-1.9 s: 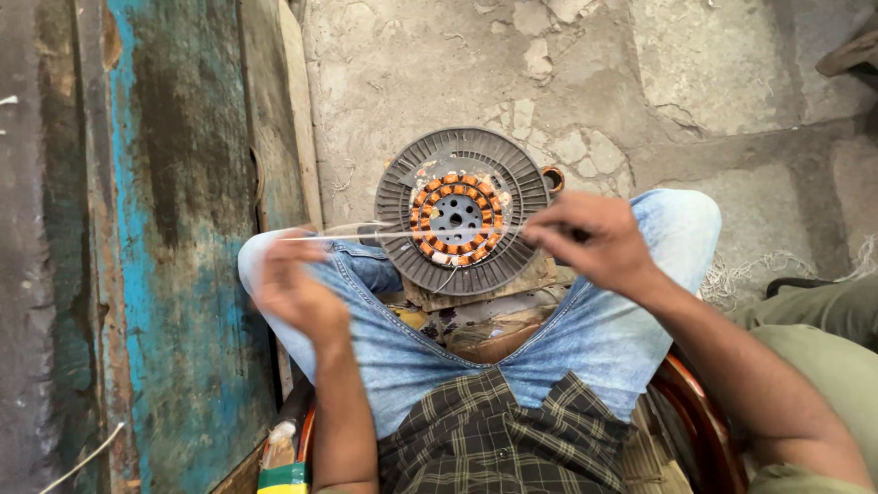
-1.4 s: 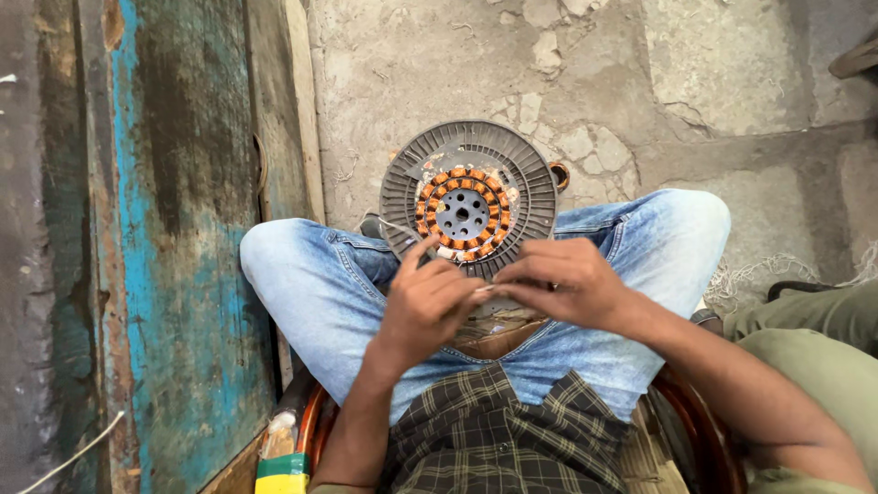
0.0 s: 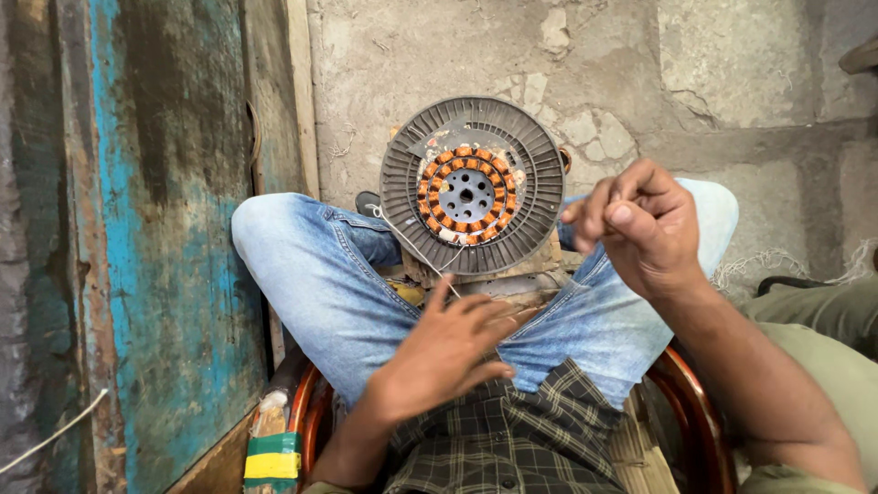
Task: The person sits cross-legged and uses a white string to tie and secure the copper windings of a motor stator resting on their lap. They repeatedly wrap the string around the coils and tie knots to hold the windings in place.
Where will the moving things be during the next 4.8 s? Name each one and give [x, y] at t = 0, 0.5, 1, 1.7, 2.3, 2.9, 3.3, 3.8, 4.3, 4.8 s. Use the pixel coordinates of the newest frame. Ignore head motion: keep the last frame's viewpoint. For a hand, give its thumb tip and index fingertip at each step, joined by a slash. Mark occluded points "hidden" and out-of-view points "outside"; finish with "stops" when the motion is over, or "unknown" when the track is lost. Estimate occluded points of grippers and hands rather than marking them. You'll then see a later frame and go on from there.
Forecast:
white string: [436, 269] [460, 253] [453, 252] [483, 253] [482, 254] [485, 260] [484, 259] [450, 302] [478, 310] [435, 276]
left hand: [515, 376]/[516, 318] [490, 320]/[482, 287] [471, 274]/[466, 275] [468, 260]/[455, 254] [460, 260]/[457, 250] [465, 260]/[460, 243] [468, 263]/[463, 256] [486, 287]/[485, 277] [499, 341]/[501, 332] [467, 342]/[473, 337]
right hand: [616, 211]/[621, 207] [499, 284]/[504, 272] [497, 279]/[494, 264] [493, 229]/[497, 221] [490, 229]/[494, 221] [478, 229]/[478, 220] [476, 238]/[474, 216] [461, 425]/[430, 405] [456, 479]/[427, 458] [527, 284]/[518, 291]

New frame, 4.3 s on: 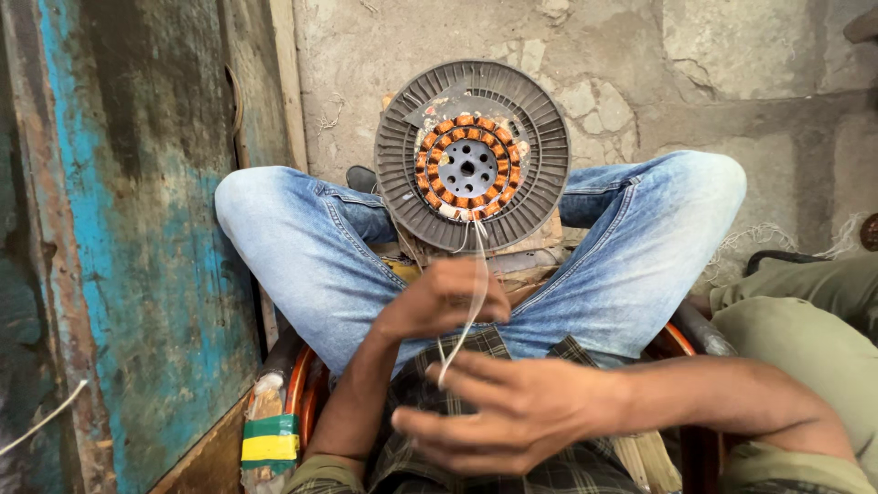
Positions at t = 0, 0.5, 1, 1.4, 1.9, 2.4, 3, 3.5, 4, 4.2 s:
white string: [480, 288] [436, 253] [482, 223] [459, 235] [553, 334] [528, 355] [525, 368] [510, 362] [533, 379] [488, 348]
left hand: [501, 320]/[504, 310] [471, 322]/[476, 317] [420, 251]/[451, 250] [445, 280]/[461, 270] [457, 257]/[473, 262] stops
right hand: [461, 458]/[431, 439] [530, 261]/[520, 268] [592, 192]/[591, 150] [490, 270]/[499, 260] [486, 262]/[502, 240] [491, 312]/[498, 302] [497, 343]/[500, 329] [568, 470]/[558, 469] [479, 298]/[468, 284] [531, 434]/[530, 425]

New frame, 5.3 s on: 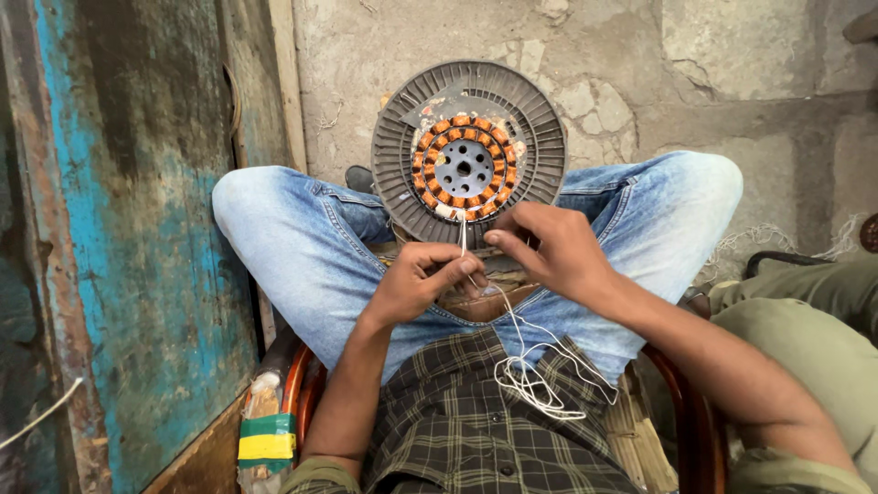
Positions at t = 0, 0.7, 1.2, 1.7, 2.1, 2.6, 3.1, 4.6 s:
white string: [528, 373] [477, 342] [533, 374] [534, 369] [531, 368] [531, 370] [497, 351] [498, 312]
left hand: [471, 264]/[482, 273] [460, 265]/[471, 262] [456, 253]/[468, 260] [458, 252]/[468, 261] [462, 255]/[471, 266] [469, 271]/[451, 272] [465, 272]/[454, 274] [426, 248]/[449, 261]
right hand: [486, 242]/[500, 239] [530, 456]/[525, 428] [477, 256]/[475, 235] [479, 247]/[497, 237] [469, 288]/[477, 282] [472, 251]/[492, 236] [554, 475]/[556, 462] [527, 415]/[534, 397]

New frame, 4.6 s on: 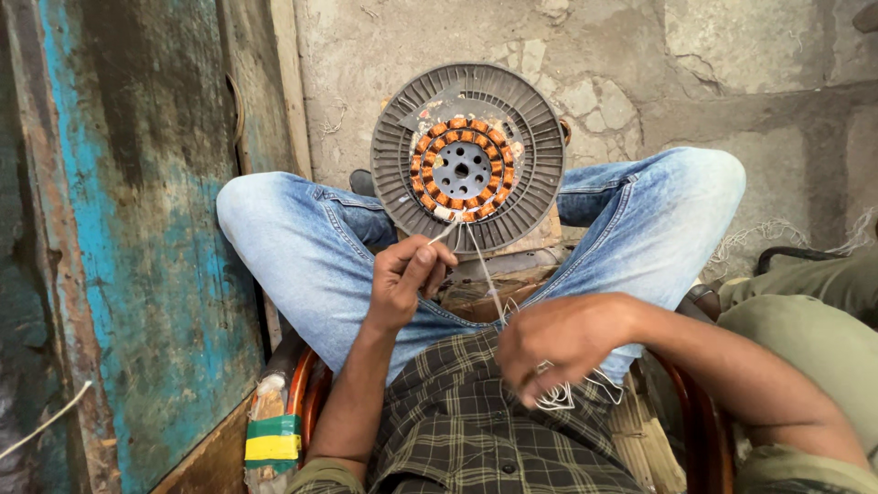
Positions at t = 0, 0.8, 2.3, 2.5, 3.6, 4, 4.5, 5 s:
white string: [499, 313] [545, 338] [579, 368] [551, 342] [527, 315] [544, 336] [545, 346] [541, 336]
left hand: [426, 250]/[450, 262] [444, 226]/[457, 217] [420, 270]/[454, 277] [425, 251]/[455, 260] [423, 244]/[450, 249] [433, 253]/[458, 258] stops
right hand: [529, 415]/[537, 397] [477, 260]/[477, 252] [496, 360]/[500, 329] [479, 267]/[512, 249] [502, 425]/[499, 423] [471, 253]/[482, 238] [477, 307]/[500, 296] [477, 244]/[490, 238]

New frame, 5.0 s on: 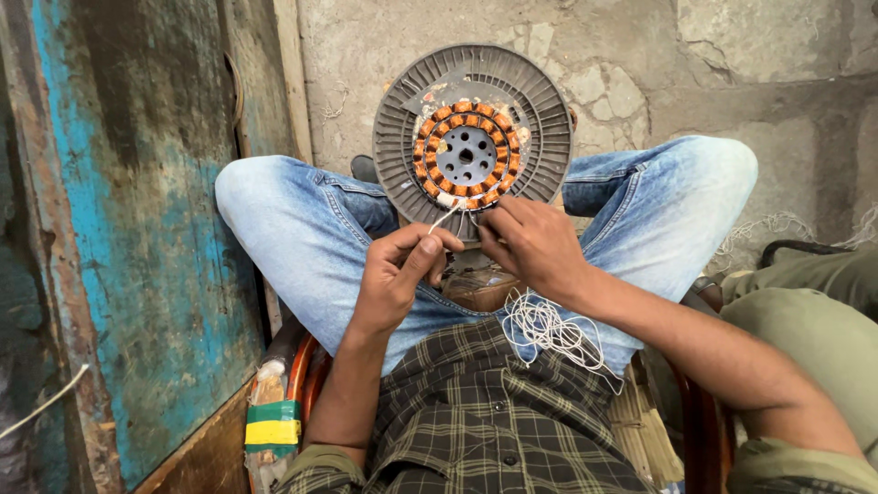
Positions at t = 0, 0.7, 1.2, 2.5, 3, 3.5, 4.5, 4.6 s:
white string: [543, 327] [540, 324] [519, 307] [548, 359] [546, 329] [546, 329] [547, 321] [547, 322]
left hand: [433, 240]/[456, 248] [397, 255]/[425, 253] [419, 255]/[445, 259] [444, 274]/[464, 278] [443, 275]/[463, 279] [432, 270]/[456, 279] [439, 113]/[449, 89] [407, 109]/[426, 93]
right hand: [481, 232]/[493, 227] [519, 236]/[519, 236] [561, 397]/[547, 370] [470, 319]/[487, 305] [471, 237]/[479, 229] [480, 262]/[490, 239] [480, 234]/[486, 225] [480, 234]/[486, 224]

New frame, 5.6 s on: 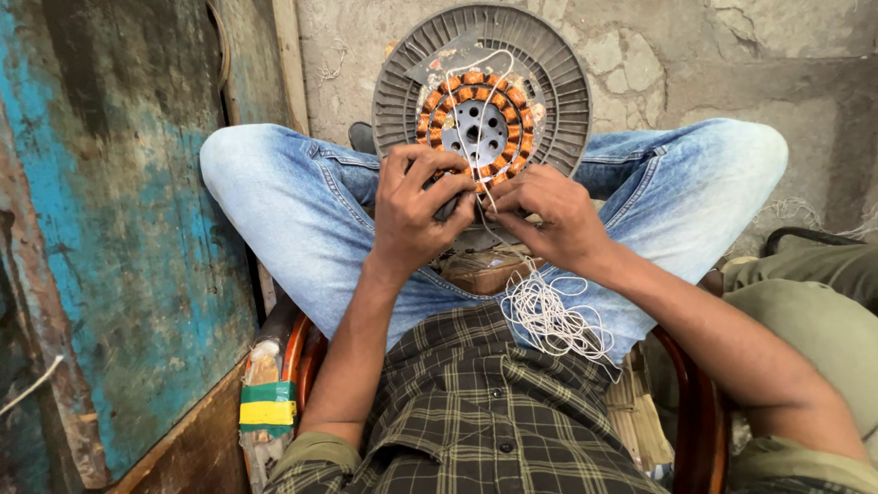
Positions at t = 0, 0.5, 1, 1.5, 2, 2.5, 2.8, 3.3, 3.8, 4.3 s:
white string: [546, 310] [547, 312] [544, 313] [544, 314] [530, 291] [547, 319] [546, 322] [532, 293] [535, 294] [539, 305]
left hand: [468, 193]/[466, 185] [467, 197]/[466, 173] [474, 198]/[467, 176] [467, 201]/[472, 175] [448, 195]/[470, 177] [451, 195]/[471, 177] [452, 195]/[472, 177] [458, 197]/[474, 179] stops
right hand: [496, 219]/[498, 210] [482, 222]/[491, 213] [483, 169]/[493, 164] [490, 186]/[515, 173] [519, 411]/[510, 410] [479, 215]/[508, 209] [472, 247]/[478, 238] [478, 407]/[474, 395] [483, 421]/[491, 398] [485, 435]/[500, 412]

